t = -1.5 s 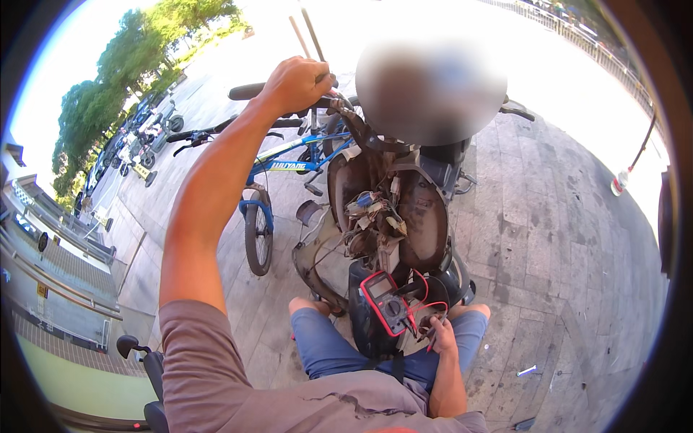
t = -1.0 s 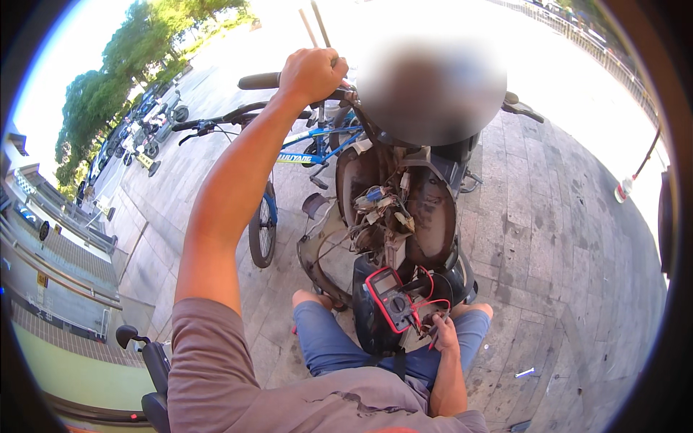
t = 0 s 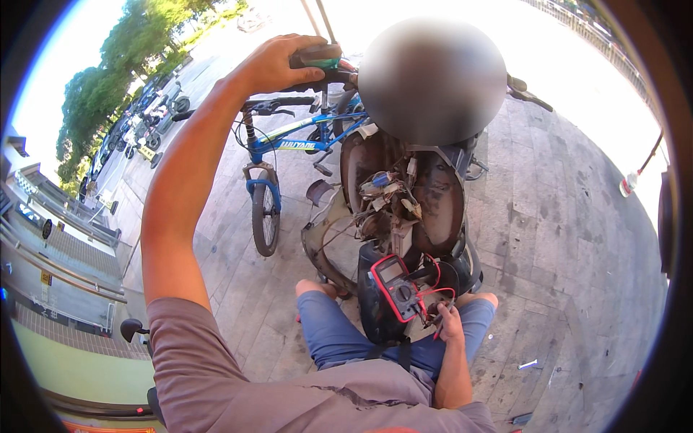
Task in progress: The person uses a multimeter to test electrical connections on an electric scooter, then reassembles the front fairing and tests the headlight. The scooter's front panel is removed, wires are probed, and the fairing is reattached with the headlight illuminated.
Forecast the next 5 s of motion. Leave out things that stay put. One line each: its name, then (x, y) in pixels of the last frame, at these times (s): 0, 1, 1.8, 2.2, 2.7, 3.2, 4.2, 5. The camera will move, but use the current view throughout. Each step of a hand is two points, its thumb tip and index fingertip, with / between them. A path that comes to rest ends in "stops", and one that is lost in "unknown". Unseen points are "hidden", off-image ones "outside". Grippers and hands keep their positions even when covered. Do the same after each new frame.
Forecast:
red and black test probes with leads: (442, 317) (442, 318) (443, 318) (442, 318) (443, 318) (445, 318) (455, 322) (446, 319)
left hand: (317, 67)/(322, 39) (313, 62)/(347, 43) (296, 63)/(326, 41) (295, 55)/(329, 44) (299, 62)/(323, 39) (292, 49)/(300, 29) (360, 289)/(363, 288) (356, 287)/(358, 292)
right hand: (440, 304)/(436, 306) (439, 305)/(436, 306) (440, 306)/(436, 306) (440, 306)/(437, 307) (440, 306)/(437, 306) (445, 304)/(441, 306) (464, 299)/(460, 303) (460, 297)/(451, 304)

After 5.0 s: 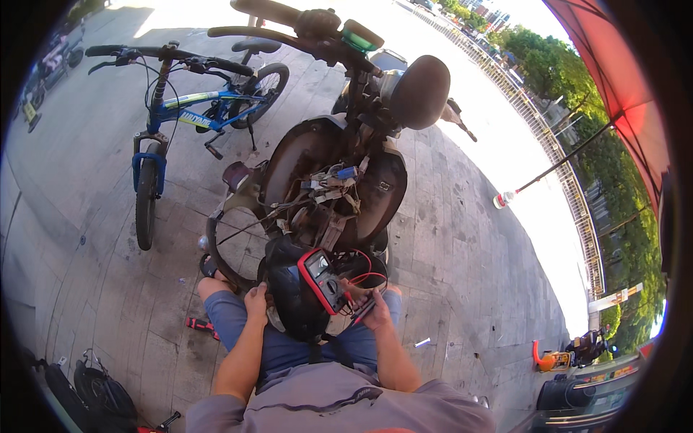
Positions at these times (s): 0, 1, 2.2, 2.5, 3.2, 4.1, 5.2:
red digital multimeter: (323, 280) (323, 280) (319, 278) (319, 281) (347, 322) (482, 309) (418, 289)
red and black test probes with leads: (365, 307) (361, 287) (345, 281) (345, 280) (361, 306) (427, 334) (369, 320)
left hand: (263, 284)/(265, 289) (247, 279)/(241, 275) (260, 296)/(263, 294) stops
right hand: (375, 287)/(368, 294) (356, 276)/(350, 275) (325, 309)/(340, 275) (326, 310)/(340, 276) (376, 360)/(358, 313) (486, 337)/(481, 294) (412, 333)/(403, 293)

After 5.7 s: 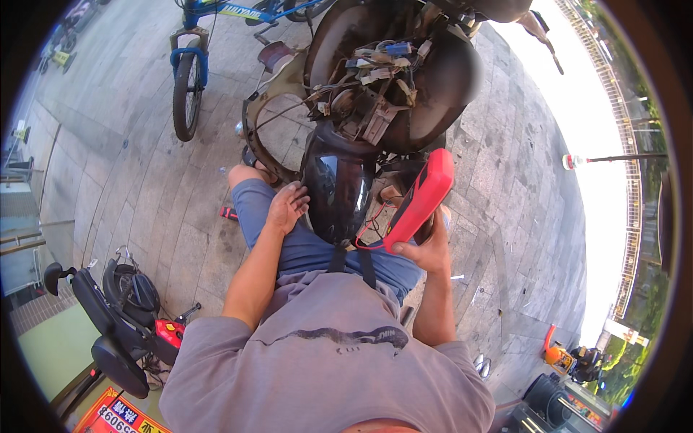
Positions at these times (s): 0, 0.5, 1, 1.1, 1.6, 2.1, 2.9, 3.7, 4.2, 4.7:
red digital multimeter: (420, 201) (389, 198) (392, 199) (393, 199) (374, 189) (344, 176) (337, 169) (341, 162) (341, 174) (381, 211)
red and black test probes with leads: (374, 231) (361, 245) (362, 244) (362, 246) (360, 244) hidden hidden hidden hidden (400, 217)
left hand: (291, 187)/(299, 183) (291, 186)/(299, 184) (291, 187)/(298, 183) (291, 186)/(299, 183) (293, 185)/(300, 182) (290, 184)/(298, 181) (290, 186)/(298, 183) (291, 186)/(299, 182) (292, 186)/(299, 182) (309, 205)/(317, 195)
right hand: (393, 249)/(414, 192) (375, 247)/(397, 187) (381, 245)/(398, 186) (381, 245)/(398, 186) (364, 230)/(387, 182) (349, 216)/(372, 171) (347, 207)/(366, 166) (345, 199)/(371, 165) (352, 211)/(370, 171) (386, 256)/(404, 208)

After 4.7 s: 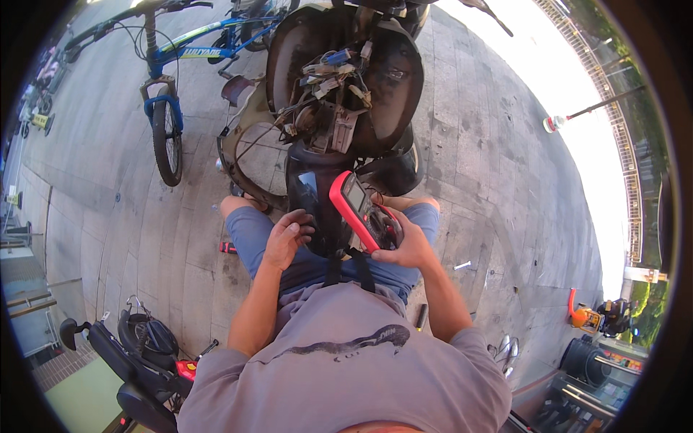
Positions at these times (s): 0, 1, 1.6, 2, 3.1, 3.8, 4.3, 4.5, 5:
red digital multimeter: (364, 214) (531, 289) outside outside hidden hidden hidden hidden hidden
red and black test probes with leads: (383, 216) (490, 311) (471, 418) hidden hidden hidden hidden hidden hidden
left hand: (295, 224)/(302, 212) (259, 194)/(277, 187) (394, 230)/(407, 229) (428, 252)/(434, 252) (425, 251)/(425, 247) (318, 209)/(341, 209) (557, 239)/(549, 239) (570, 286)/(568, 255) (476, 239)/(467, 252)
right hand: (377, 256)/(386, 207) (512, 309)/(518, 286) outside outside outside (523, 215)/(537, 197) (434, 312)/(423, 314) (426, 330)/(411, 329) (580, 332)/(606, 283)

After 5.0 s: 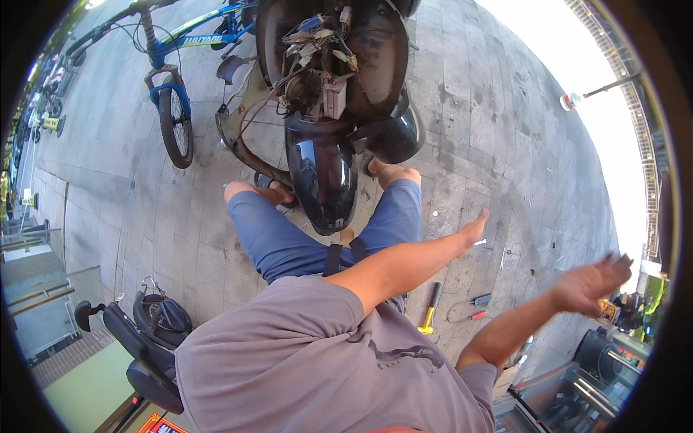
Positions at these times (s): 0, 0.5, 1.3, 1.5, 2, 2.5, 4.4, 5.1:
left hand: (485, 211)/(477, 225) (374, 179)/(398, 189) (253, 195)/(273, 186) (253, 193)/(274, 184) (230, 190)/(252, 179) (234, 186)/(255, 179) stops
right hand: (595, 320)/(624, 265) (473, 271)/(468, 273) (399, 122)/(400, 108) (402, 128)/(403, 114) (405, 103)/(406, 97) outside outside outside

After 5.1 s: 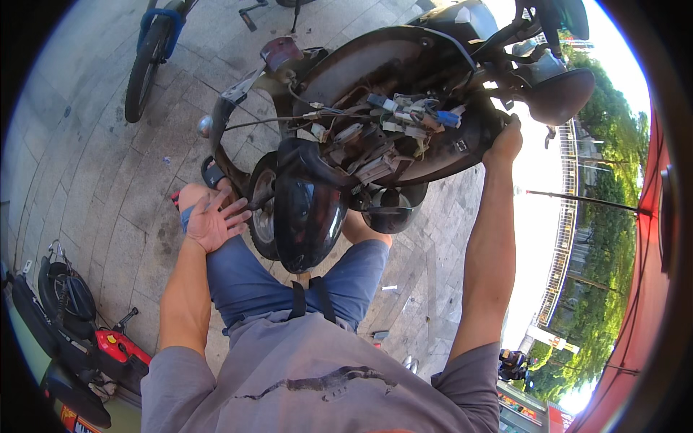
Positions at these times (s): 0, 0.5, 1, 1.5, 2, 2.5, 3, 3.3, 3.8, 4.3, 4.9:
small scooter key: (506, 120) (505, 118) (504, 117) (504, 117) (500, 116) (497, 115) (492, 112) (488, 110) (486, 104) (483, 98) (441, 182)
left hand: (206, 191)/(231, 187) (207, 191)/(231, 187) (207, 191)/(231, 187) (207, 190)/(232, 187) (209, 189)/(232, 185) (208, 188)/(232, 185) (207, 187)/(233, 186) (207, 188)/(231, 187) (206, 188)/(229, 187) (225, 197)/(238, 199) (322, 217)/(319, 203)
right hand: (514, 115)/(495, 108) (514, 114)/(495, 108) (513, 115)/(494, 108) (513, 114)/(494, 107) (511, 114)/(492, 107) (509, 114)/(491, 109) (504, 112)/(486, 108) (501, 111)/(483, 110) (500, 108)/(481, 105) (497, 104)/(480, 98) (452, 179)/(440, 176)

